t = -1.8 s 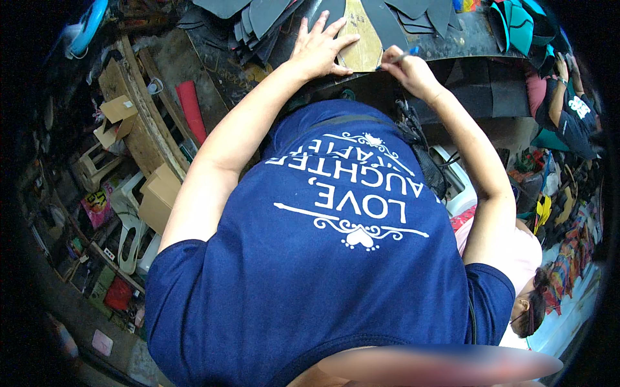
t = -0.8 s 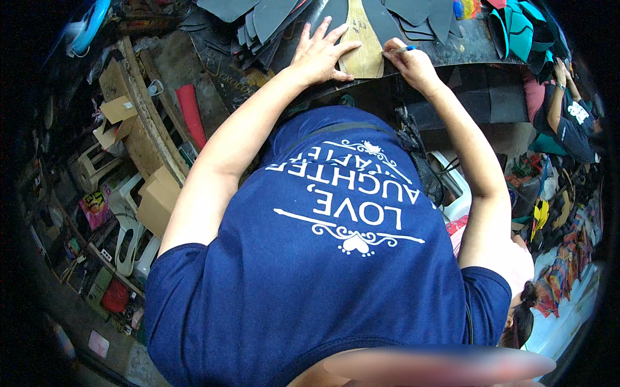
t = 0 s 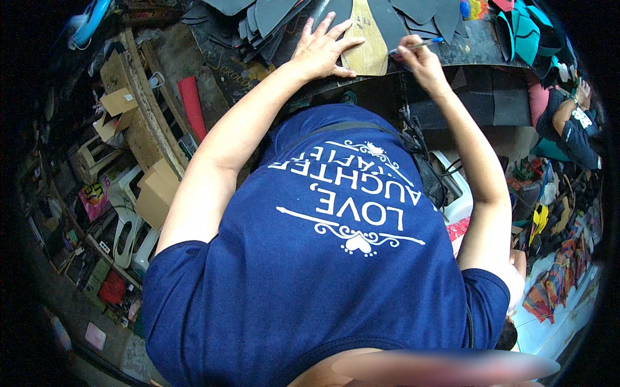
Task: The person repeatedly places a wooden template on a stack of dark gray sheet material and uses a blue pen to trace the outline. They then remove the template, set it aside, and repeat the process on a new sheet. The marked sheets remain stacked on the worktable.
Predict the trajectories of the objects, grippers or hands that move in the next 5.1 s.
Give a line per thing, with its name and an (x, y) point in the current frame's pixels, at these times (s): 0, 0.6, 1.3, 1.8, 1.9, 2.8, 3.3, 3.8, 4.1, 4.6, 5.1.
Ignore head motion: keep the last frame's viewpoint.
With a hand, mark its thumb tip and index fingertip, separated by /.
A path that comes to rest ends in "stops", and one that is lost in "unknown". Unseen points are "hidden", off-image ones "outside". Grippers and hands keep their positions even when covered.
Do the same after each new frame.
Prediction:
blue pen: (417, 45) (405, 39) (374, 55) (374, 63) (374, 58) (398, 23) (413, 30) outside outside (386, 24) (356, 47)
wooden template: (366, 44) (364, 42) (364, 34) (366, 36) (366, 35) (366, 40) (370, 41) (350, 49) (341, 52) (341, 52) (340, 46)
dark gray lobed sheet: (387, 25) (387, 25) (387, 25) (387, 25) (387, 25) (387, 25) (386, 24) outside outside outside outside
left hand: (350, 74)/(363, 40) (349, 71)/(363, 38) (348, 71)/(363, 37) (347, 73)/(364, 38) (347, 73)/(362, 33) (346, 76)/(359, 30) (357, 83)/(371, 42) (318, 88)/(330, 60) (263, 44)/(262, 23) unknown
right hand: (399, 46)/(400, 42) (383, 47)/(382, 43) (357, 59)/(355, 52) (357, 71)/(355, 64) (358, 68)/(355, 62) (384, 30)/(376, 31) (404, 42)/(401, 40) outside outside (382, 36)/(382, 36) (343, 65)/(376, 39)

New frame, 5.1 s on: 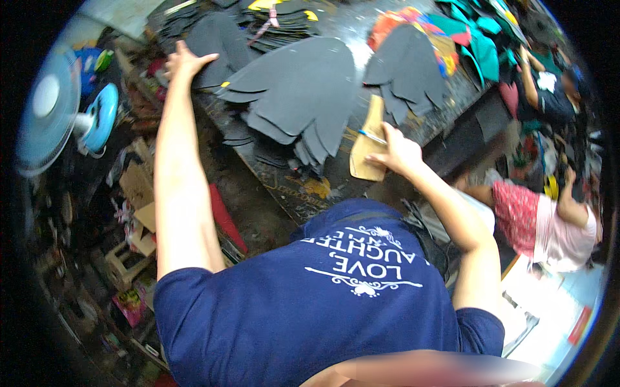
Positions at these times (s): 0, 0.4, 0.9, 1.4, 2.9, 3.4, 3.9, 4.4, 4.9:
blue pen: (374, 138) (422, 106) (474, 153) (348, 149) (388, 120) (386, 123) (426, 119) (487, 113) (387, 123)
wooden template: (369, 147) (380, 137) (380, 137) (359, 118) (378, 123) (375, 120) (426, 138) (451, 124) (372, 134)
dark gray lobed sheet: (217, 45) (217, 45) (217, 45) (217, 45) (207, 63) (268, 113) (389, 143) (376, 137) (359, 130)
left hand: (214, 55)/(178, 41) (196, 57)/(169, 44) (389, 214)/(405, 148) unknown
right hand: (370, 158)/(386, 125) (425, 126)/(433, 109) (466, 165)/(458, 158) (362, 155)/(345, 146) (390, 132)/(400, 106) (389, 135)/(400, 113) (426, 131)/(423, 121) (469, 129)/(462, 121) (388, 139)/(386, 129)

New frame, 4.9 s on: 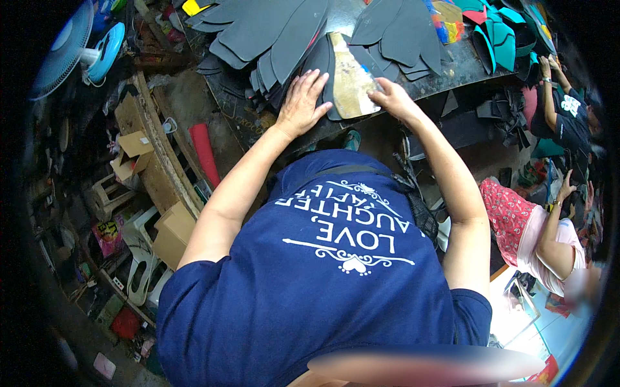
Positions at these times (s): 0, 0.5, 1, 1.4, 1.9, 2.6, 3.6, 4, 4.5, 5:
blue pen: (371, 76) (390, 62) (366, 52) (372, 59) (383, 54) (361, 75) (362, 78) (360, 83) (448, 80) (517, 169)
wooden template: (350, 82) (351, 86) (357, 80) (357, 78) (339, 84) (339, 87) (338, 96) (341, 82) (382, 68) (413, 69)
dark gray lobed sheet: (327, 70) (362, 70) stops
left hand: (331, 106)/(328, 76) (341, 114)/(343, 84) (339, 115)/(340, 84) (339, 114)/(340, 85) (333, 100)/(336, 82) (331, 94)/(338, 79) (332, 97)/(338, 77) (339, 119)/(341, 87) (332, 119)/(335, 85) (350, 109)/(346, 75)
right hand: (368, 92)/(370, 84) (393, 76)/(394, 65) (372, 63)/(373, 52) (382, 78)/(387, 66) (384, 70)/(384, 67) (366, 94)/(375, 85) (367, 97)/(374, 86) (367, 97)/(374, 85) (435, 91)/(433, 92) (504, 169)/(507, 161)

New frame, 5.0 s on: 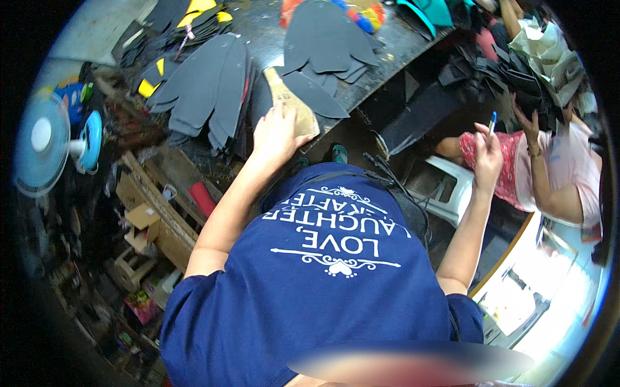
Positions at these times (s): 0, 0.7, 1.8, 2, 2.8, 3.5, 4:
blue pen: (491, 128) (321, 91) (309, 106) (306, 106) (308, 103) (327, 81) (328, 104)
wooden template: (292, 106) (293, 111) (297, 125) stops
left hand: (306, 136)/(291, 107) (292, 142)/(284, 119) (296, 154)/(285, 130) (289, 151)/(283, 132) (293, 152)/(285, 132) (295, 153)/(284, 132) (300, 153)/(285, 128)
right hand: (478, 134)/(478, 124) (325, 103)/(326, 93) (319, 120)/(318, 102) (319, 122)/(317, 103) (319, 122)/(319, 106) (320, 99)/(324, 105) (317, 116)/(318, 113)

